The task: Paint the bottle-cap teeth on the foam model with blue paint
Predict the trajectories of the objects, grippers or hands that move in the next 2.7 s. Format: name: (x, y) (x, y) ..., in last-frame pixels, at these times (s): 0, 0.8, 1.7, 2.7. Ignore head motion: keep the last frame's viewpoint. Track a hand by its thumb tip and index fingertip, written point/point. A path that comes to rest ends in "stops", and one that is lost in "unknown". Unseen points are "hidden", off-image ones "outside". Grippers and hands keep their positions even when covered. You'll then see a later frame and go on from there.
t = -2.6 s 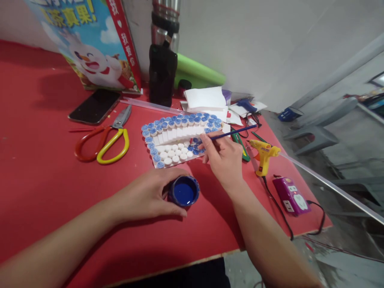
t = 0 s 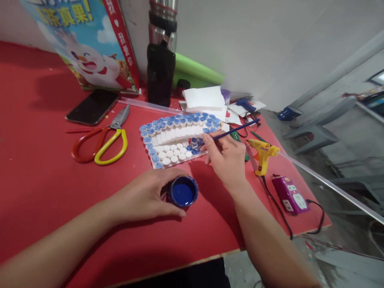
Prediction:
blue paint jar: (182, 191) (180, 187) (175, 176) (174, 175)
blue paintbrush: (228, 133) (257, 125) (247, 146) (239, 142)
left hand: (188, 216)/(190, 187) (182, 211)/(187, 183) (182, 193)/(184, 163) (183, 193)/(182, 161)
right hand: (205, 135)/(205, 144) (257, 117)/(245, 124) (213, 155)/(210, 163) (213, 146)/(210, 158)

